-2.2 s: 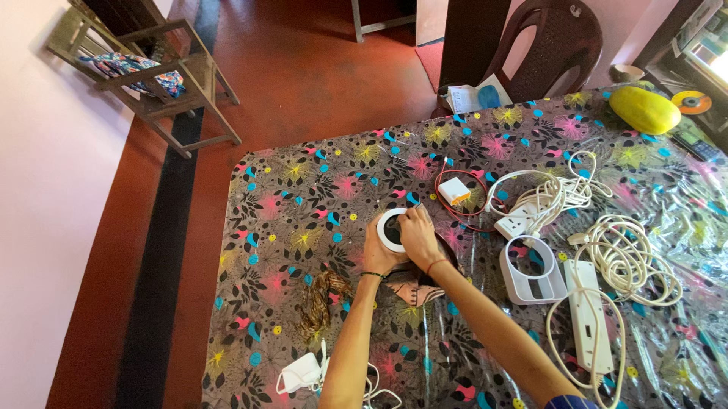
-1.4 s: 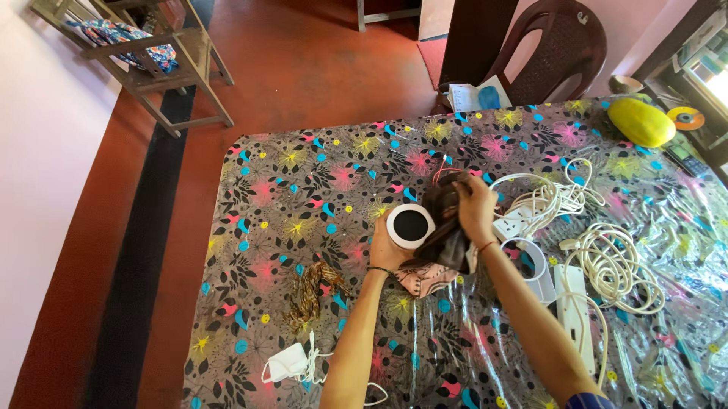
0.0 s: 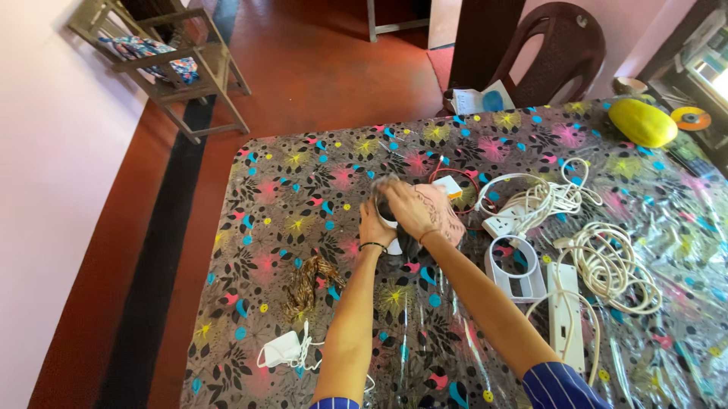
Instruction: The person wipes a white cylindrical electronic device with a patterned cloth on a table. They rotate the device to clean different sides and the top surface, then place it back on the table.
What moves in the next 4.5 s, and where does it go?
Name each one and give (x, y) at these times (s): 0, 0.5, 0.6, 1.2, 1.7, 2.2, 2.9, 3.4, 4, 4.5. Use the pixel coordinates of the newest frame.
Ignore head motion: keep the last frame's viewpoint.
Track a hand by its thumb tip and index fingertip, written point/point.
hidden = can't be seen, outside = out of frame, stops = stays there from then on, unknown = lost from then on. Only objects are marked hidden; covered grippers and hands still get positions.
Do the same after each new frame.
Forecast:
white cylindrical device: (389, 223) (391, 232) (391, 231) (396, 221) (385, 208) (378, 204) (374, 197) (386, 196) (392, 198) (383, 193)
dark brown and pink cloth: (430, 218) (425, 234) (425, 234) (430, 244) (433, 227) (431, 222) (433, 218) (406, 238) (424, 222) (409, 247)
left hand: (399, 228)/(372, 195) (398, 228)/(384, 186) (399, 224)/(388, 184) (404, 231)/(391, 186) (394, 220)/(362, 179) (353, 215)/(334, 196) (349, 215)/(335, 205) (361, 217)/(348, 215) (365, 224)/(381, 215) (370, 203)/(332, 197)
right hand: (391, 200)/(380, 185) (397, 199)/(393, 183) (398, 198)/(397, 185) (428, 236)/(441, 220) (414, 189)/(419, 186) (438, 190)/(441, 184) (446, 190)/(446, 182) (389, 241)/(385, 227) (426, 202)/(436, 190) (414, 222)/(410, 212)

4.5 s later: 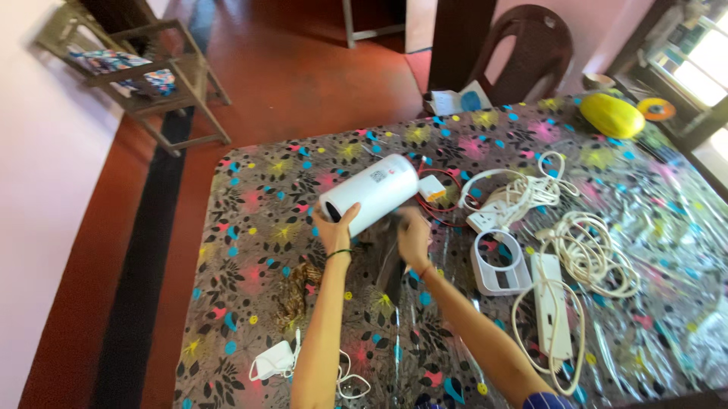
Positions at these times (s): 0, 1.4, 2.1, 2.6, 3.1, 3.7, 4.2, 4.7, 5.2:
white cylindrical device: (370, 195) (409, 231) (420, 228) (416, 231) (410, 243) (410, 243) (410, 243) (410, 243) (393, 240)
dark brown and pink cloth: (398, 248) (632, 169) (717, 241) (633, 245) (638, 268) stops
brown and gold patterned rag: (298, 292) (298, 292) (298, 292) (298, 292) (332, 270) (349, 250) (337, 225) (396, 158) (420, 245)
left hand: (357, 206)/(320, 202) (409, 251)/(384, 210) (406, 254)/(384, 211) (408, 259)/(381, 213) (324, 263)/(300, 258) (339, 237)/(335, 239) (314, 206)/(311, 215) (351, 199)/(331, 182) (415, 256)/(375, 203)
right hand: (402, 223)/(398, 213) (698, 151)/(704, 130) outside (582, 247)/(622, 230) (457, 218)/(460, 213) (375, 246)/(376, 247) (363, 202)/(365, 201) (445, 110)/(437, 107) (400, 221)/(399, 217)

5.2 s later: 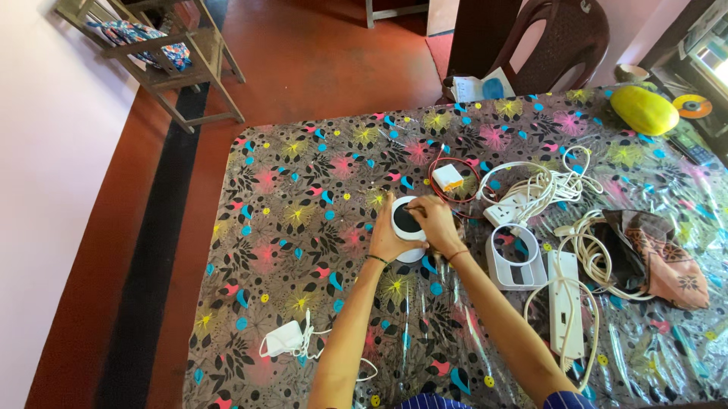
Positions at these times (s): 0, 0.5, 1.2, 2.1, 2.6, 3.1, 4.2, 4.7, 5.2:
left hand: (427, 246)/(388, 192) (422, 241)/(395, 198) (424, 243)/(395, 199) (424, 243)/(394, 200) (423, 244)/(393, 201) (422, 243)/(393, 199) (424, 242)/(393, 202) (425, 243)/(392, 201) (427, 235)/(384, 208)
right hand: (412, 211)/(412, 207) (400, 215)/(408, 207) (419, 210)/(418, 209) (417, 220)/(415, 216) (419, 219)/(416, 218) (403, 204)/(403, 202) (396, 199)/(397, 198) (431, 208)/(433, 207) (435, 220)/(440, 218)

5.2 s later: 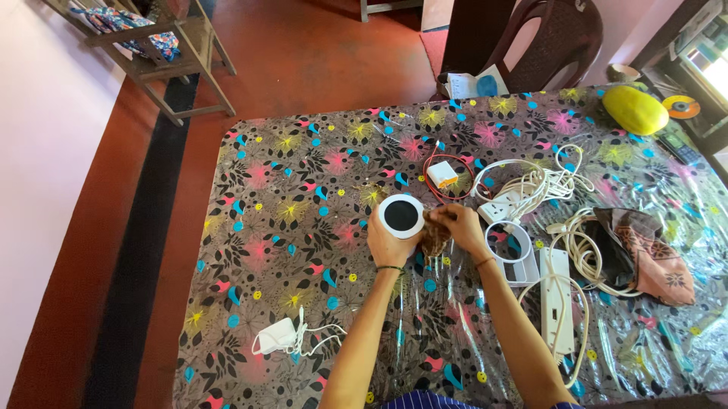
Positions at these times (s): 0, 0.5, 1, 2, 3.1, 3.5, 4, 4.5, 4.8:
left hand: (425, 232)/(382, 203) (413, 245)/(395, 187) (410, 243)/(402, 190) (411, 245)/(404, 192) (417, 243)/(394, 194) (418, 239)/(393, 190) (412, 220)/(396, 175) (413, 219)/(394, 171) (406, 216)/(385, 171)
right hand: (433, 217)/(438, 214) (412, 195)/(404, 191) (421, 236)/(412, 227) (428, 222)/(422, 214) (416, 203)/(412, 199) (425, 212)/(422, 208) (417, 183)/(416, 177) (422, 192)/(416, 188) (431, 213)/(431, 206)

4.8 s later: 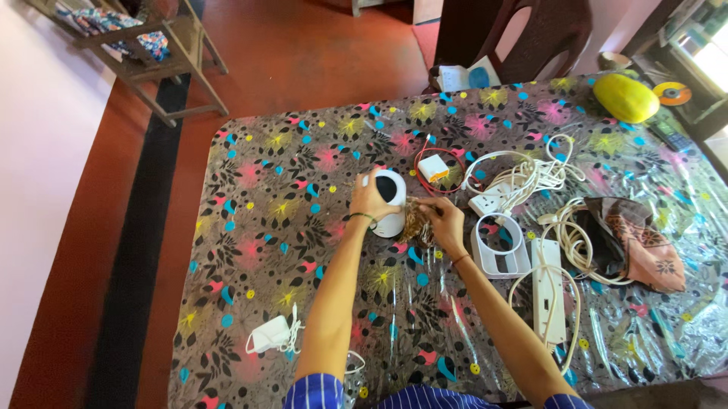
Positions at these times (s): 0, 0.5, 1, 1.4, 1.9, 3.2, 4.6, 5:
white cylindrical device: (388, 203) (387, 213) (378, 224) (378, 229) (383, 229) (388, 224) stops
brown and gold patterned rag: (419, 224) (435, 222) (430, 214) (427, 214) (437, 217) (428, 218) (428, 218) (427, 225)
left hand: (398, 210)/(377, 166) (383, 228)/(350, 198) (370, 255)/(344, 218) (371, 260)/(344, 223) (373, 262)/(344, 222) (376, 256)/(359, 216) stops
right hand: (423, 207)/(423, 200) (453, 194)/(452, 189) (397, 210)/(394, 208) (391, 213)/(389, 212) (478, 188)/(481, 188) (378, 231)/(377, 223) (383, 244)/(379, 235) (438, 219)/(440, 211)

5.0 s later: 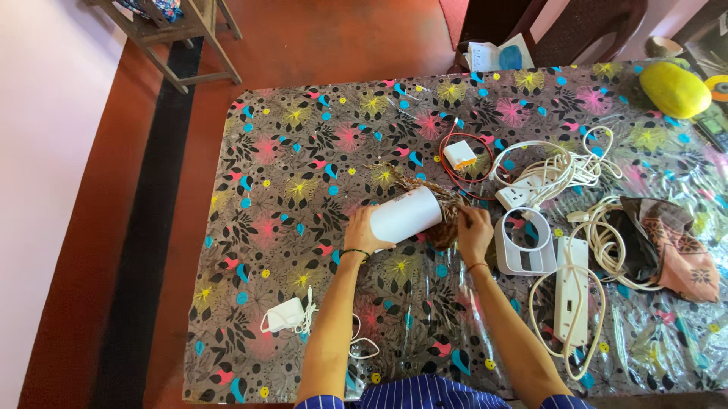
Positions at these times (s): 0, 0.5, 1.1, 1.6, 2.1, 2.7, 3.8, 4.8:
white cylindrical device: (405, 216) (401, 210) (396, 211) (397, 211) (396, 209) (397, 208) stops
brown and gold patterned rag: (447, 219) (467, 238) (406, 216) (427, 227) (427, 226) (423, 232) (416, 235) (412, 237)
left hand: (392, 246)/(376, 205) (385, 234)/(371, 201) (378, 249)/(365, 200) (376, 246)/(363, 204) (377, 248)/(364, 204) (375, 244)/(362, 200) (372, 241)/(364, 200) (374, 233)/(365, 194)
right hand: (460, 213)/(462, 205) (477, 235)/(469, 232) (399, 209)/(402, 195) (391, 209)/(388, 205) (393, 204)/(392, 201) (378, 231)/(379, 225) (370, 221)/(365, 208) (417, 218)/(419, 206)

